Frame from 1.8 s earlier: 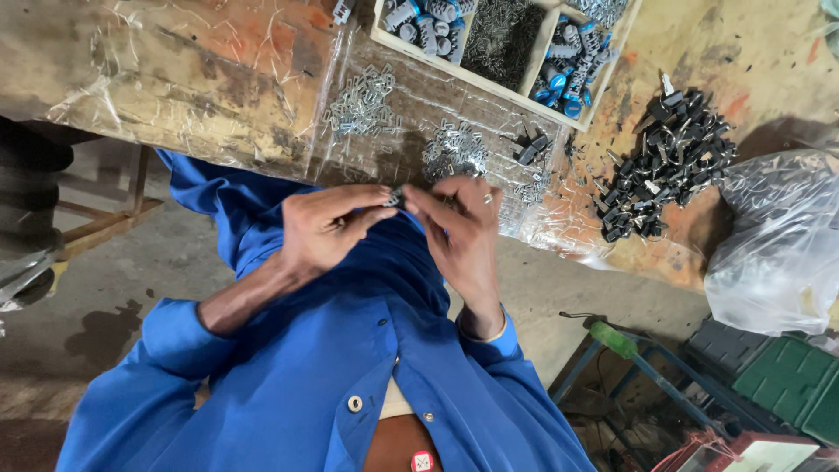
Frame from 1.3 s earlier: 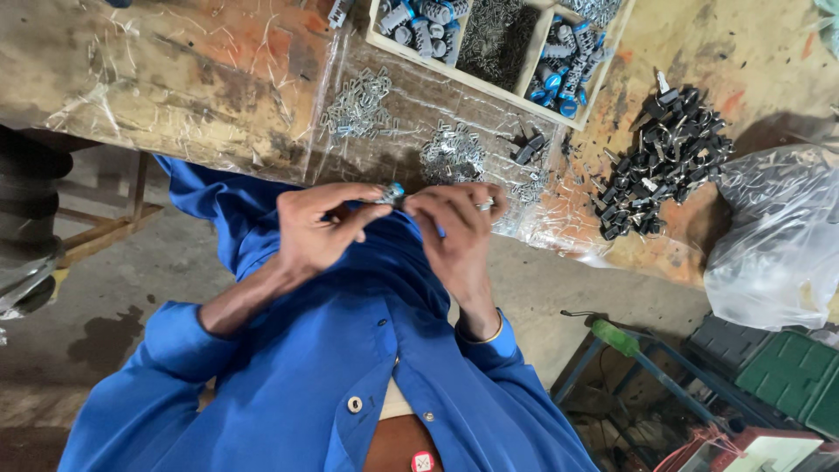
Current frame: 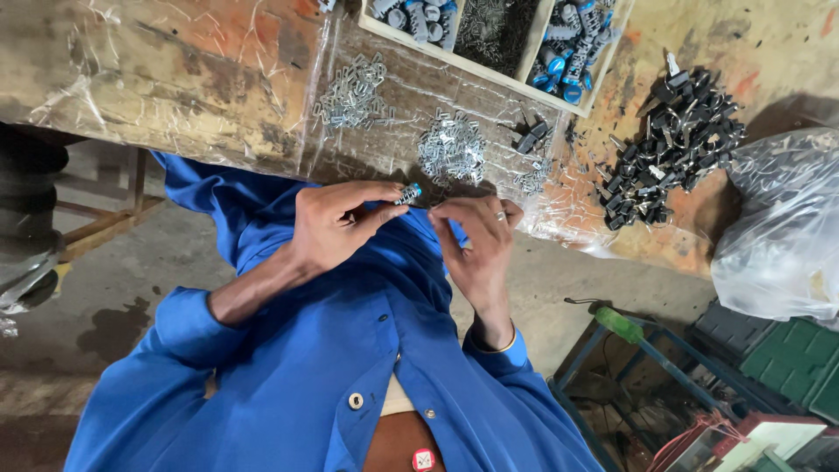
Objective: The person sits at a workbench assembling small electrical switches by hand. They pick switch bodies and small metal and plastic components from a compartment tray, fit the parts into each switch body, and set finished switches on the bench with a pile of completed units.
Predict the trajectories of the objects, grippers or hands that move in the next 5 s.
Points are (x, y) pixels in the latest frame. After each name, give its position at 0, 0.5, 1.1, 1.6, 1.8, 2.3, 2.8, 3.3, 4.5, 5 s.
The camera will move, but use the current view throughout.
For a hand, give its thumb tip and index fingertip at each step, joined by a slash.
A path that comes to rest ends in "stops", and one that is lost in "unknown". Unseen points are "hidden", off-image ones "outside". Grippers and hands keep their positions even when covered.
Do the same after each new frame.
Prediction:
grey lock cylinder with blue cap: (409, 194) (409, 190) (377, 173) (386, 180) (399, 188) (408, 189) (410, 190) (395, 188) (410, 189) (414, 197)
left hand: (399, 210)/(395, 191) (400, 205)/(396, 186) (366, 191)/(359, 173) (376, 193)/(369, 178) (392, 202)/(385, 185) (400, 205)/(394, 186) (397, 206)/(396, 188) (385, 204)/(380, 187) (392, 209)/(396, 194) (404, 212)/(400, 194)
right hand: (428, 218)/(434, 210) (424, 199)/(436, 192) (405, 174)/(407, 146) (404, 213)/(412, 206) (424, 206)/(423, 189) (429, 196)/(429, 184) (418, 203)/(425, 184) (417, 202)/(432, 183) (412, 205)/(426, 186) (491, 195)/(511, 182)

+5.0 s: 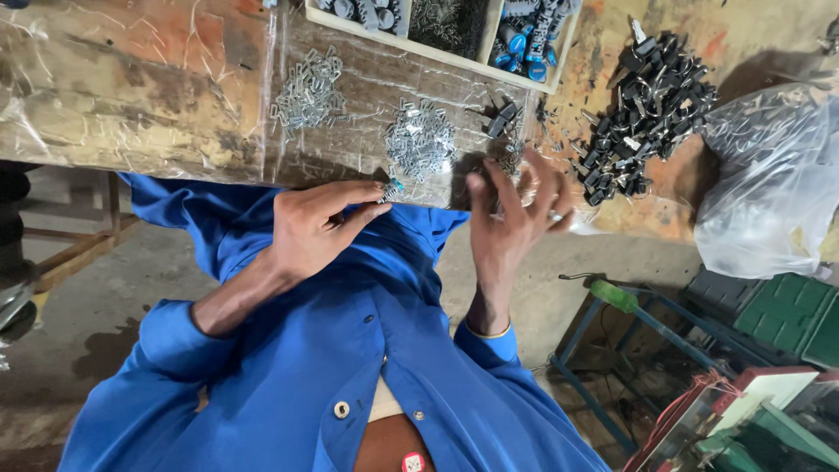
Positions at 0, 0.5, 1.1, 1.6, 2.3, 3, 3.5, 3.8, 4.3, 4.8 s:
grey lock cylinder with blue cap: (391, 191) (389, 191) (392, 187) (404, 206) (395, 197) (388, 205) hidden hidden hidden hidden
black-headed key: (501, 119) (501, 119) (501, 119) (501, 119) (538, 187) (406, 201) (623, 88) hidden hidden hidden
black-headed key: hidden hidden hidden hidden hidden hidden hidden (606, 181) (608, 172) (517, 116)
left hand: (382, 208)/(376, 190) (379, 206)/(373, 189) (379, 204)/(375, 187) (381, 222)/(387, 210) (389, 209)/(390, 191) (384, 213)/(382, 194) (398, 227)/(387, 209) (405, 222)/(406, 197) (468, 95)/(471, 85) (502, 22)/(508, 12)
right hand: (470, 182)/(488, 167) (444, 214)/(453, 201) (397, 204)/(408, 194) (396, 222)/(411, 189) (530, 186)/(556, 182) (405, 210)/(411, 195) (617, 107)/(634, 89) (587, 173)/(608, 158) (602, 164)/(609, 159) (508, 135)/(530, 124)

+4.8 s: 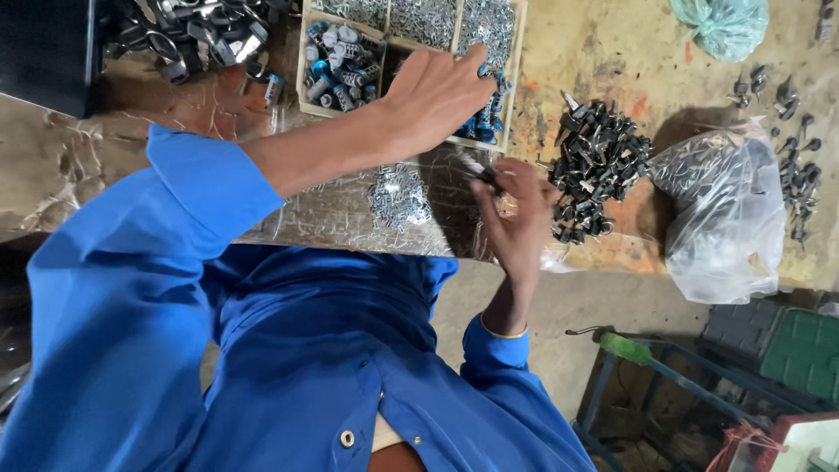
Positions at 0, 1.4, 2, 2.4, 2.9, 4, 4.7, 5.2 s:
black-headed key: (480, 170) (453, 163) stops
left hand: (458, 101)/(462, 93) (389, 94)/(391, 62) (396, 99)/(392, 67) (398, 100)/(396, 73) (399, 98)/(397, 72) (400, 101)/(398, 76) (401, 104)/(397, 79) (398, 98)/(397, 72)
right hand: (476, 187)/(494, 177) (423, 69)/(431, 66) (416, 81)/(418, 68) (415, 87)/(417, 71) (419, 89)/(419, 76) (438, 81)/(444, 81) (412, 89)/(412, 78) (425, 99)/(427, 86)

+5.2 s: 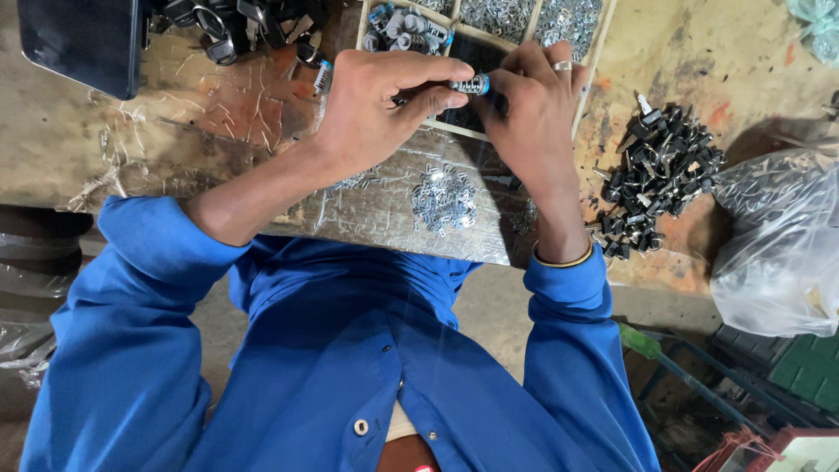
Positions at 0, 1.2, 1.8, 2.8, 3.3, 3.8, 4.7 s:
left hand: (458, 97)/(461, 69) (449, 90)/(452, 75) (450, 89)/(450, 73) (449, 92)/(448, 77) (449, 91)/(449, 75) (452, 101)/(451, 86) (452, 94)/(449, 79)
right hand: (482, 92)/(487, 78) (485, 85)/(484, 64) (493, 63)/(507, 62) (498, 75)/(492, 59) (504, 79)/(505, 61) (476, 98)/(482, 81) (521, 136)/(524, 121)

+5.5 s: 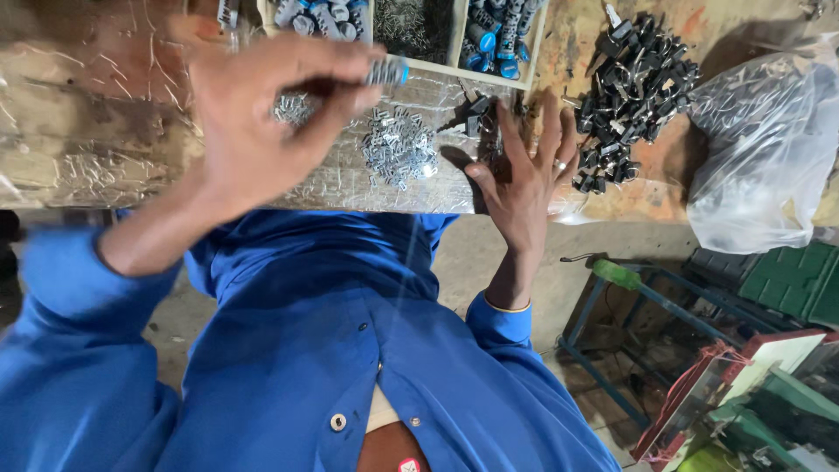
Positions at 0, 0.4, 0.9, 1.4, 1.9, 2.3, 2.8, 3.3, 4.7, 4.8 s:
grey lock cylinder with blue cap: (384, 71) (367, 218) (358, 212) (369, 201) (370, 200) (308, 186) (350, 196) (361, 195) stops
left hand: (364, 86)/(354, 65) (356, 230)/(347, 217) (349, 226)/(343, 209) (361, 217)/(353, 199) (365, 219)/(359, 201) (304, 206)/(293, 191) (346, 216)/(337, 198) (357, 214)/(348, 193) (361, 215)/(357, 201) (359, 213)/(355, 200)
right hand: (462, 166)/(501, 112) (455, 202)/(481, 158) (431, 220)/(436, 211) (393, 208)/(393, 199) (383, 207)/(391, 195) (346, 182)/(337, 142) (374, 217)/(377, 212) (381, 202)/(392, 183) (379, 206)/(388, 191) (382, 208)/(384, 187)

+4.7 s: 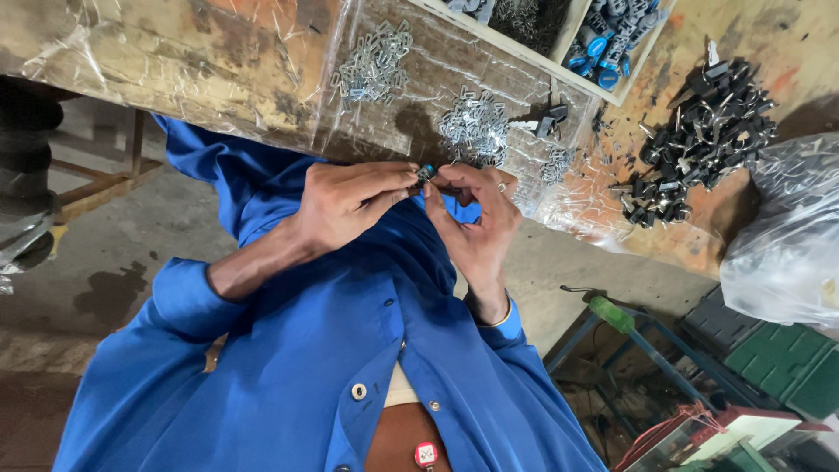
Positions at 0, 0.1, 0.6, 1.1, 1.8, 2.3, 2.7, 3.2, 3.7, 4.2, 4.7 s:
right hand: (427, 187)/(442, 174) (430, 190)/(439, 170) (421, 200)/(441, 161) (434, 190)/(444, 182) (538, 165)/(560, 150) (477, 207)/(523, 181) (480, 221)/(490, 216) (429, 195)/(443, 182) (472, 201)/(507, 179) (451, 207)/(462, 200) (430, 195)/(462, 169)

